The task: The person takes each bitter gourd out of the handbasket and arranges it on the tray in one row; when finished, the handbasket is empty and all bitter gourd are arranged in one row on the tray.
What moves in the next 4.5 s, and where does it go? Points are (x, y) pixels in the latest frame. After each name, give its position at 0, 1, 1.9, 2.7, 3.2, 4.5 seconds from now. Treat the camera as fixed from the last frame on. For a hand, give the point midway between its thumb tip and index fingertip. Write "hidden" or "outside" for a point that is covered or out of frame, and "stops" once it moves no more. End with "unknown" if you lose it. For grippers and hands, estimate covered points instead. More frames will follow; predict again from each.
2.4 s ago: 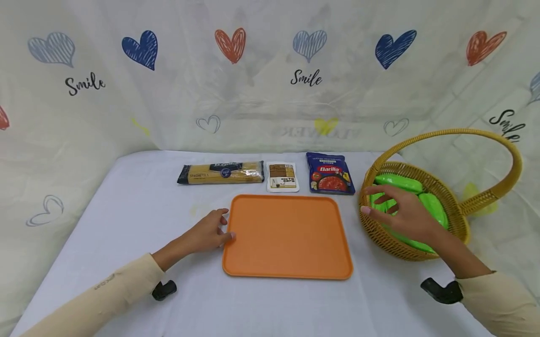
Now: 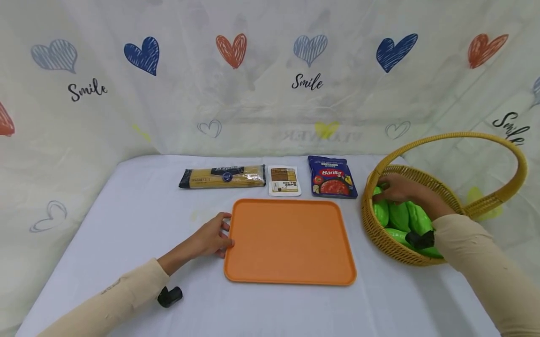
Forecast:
green bitter gourd: (381, 210) (386, 198) (388, 210) (359, 227) (333, 230) (269, 224)
right hand: (378, 194) (389, 181) (392, 188) (359, 205) (332, 209) (269, 207)

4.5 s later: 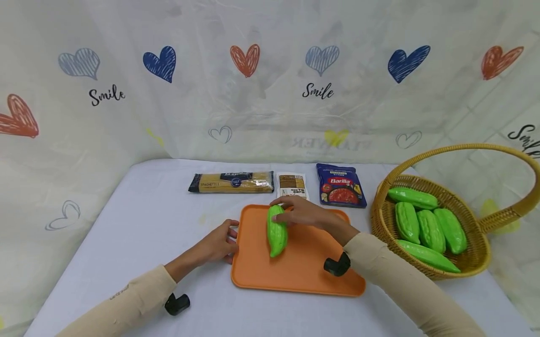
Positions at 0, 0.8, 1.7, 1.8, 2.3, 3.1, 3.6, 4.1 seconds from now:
green bitter gourd: (277, 230) (256, 225) (247, 225) stops
right hand: (278, 212) (260, 208) (262, 207) (264, 207) (276, 205) (321, 223) (364, 231) (414, 215)

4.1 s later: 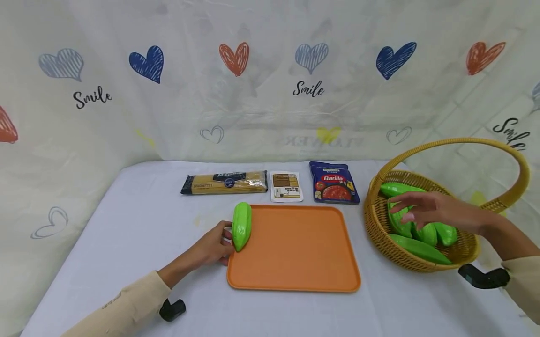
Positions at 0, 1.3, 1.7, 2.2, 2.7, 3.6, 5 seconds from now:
green bitter gourd: (399, 218) (399, 218) (400, 217) (397, 217) (397, 215) (406, 208) (403, 234)
right hand: (406, 210) (400, 194) (396, 199) (389, 204) (391, 201) (402, 189) (392, 209)

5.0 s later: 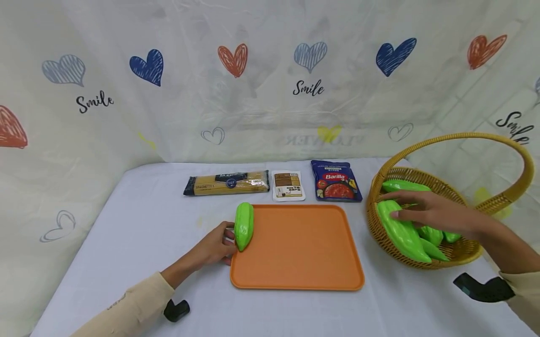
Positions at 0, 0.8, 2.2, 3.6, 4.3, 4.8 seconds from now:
green bitter gourd: (402, 231) (352, 237) (303, 240) (271, 228) (262, 223) (263, 224)
right hand: (394, 207) (346, 218) (301, 223) (274, 210) (268, 206) (270, 205)

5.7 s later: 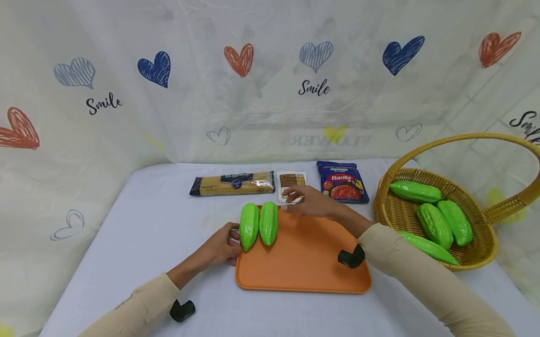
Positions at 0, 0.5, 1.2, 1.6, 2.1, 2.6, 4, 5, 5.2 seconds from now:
right hand: (289, 202) (311, 203) (360, 211) (391, 210) (420, 201) (434, 196) (427, 211) (426, 205) (429, 199)

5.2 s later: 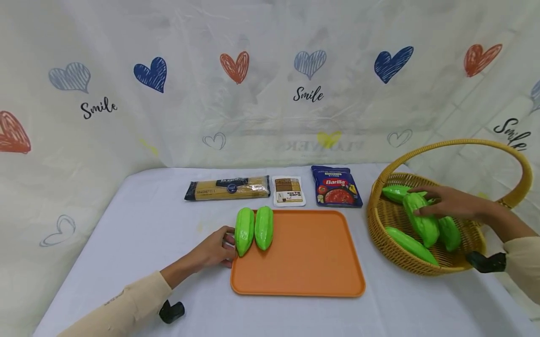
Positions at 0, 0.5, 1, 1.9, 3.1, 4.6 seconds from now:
green bitter gourd: (422, 219) (425, 213) (426, 222) (383, 247) (323, 238) (302, 233)
right hand: (420, 202) (424, 194) (424, 200) (379, 224) (325, 220) (303, 217)

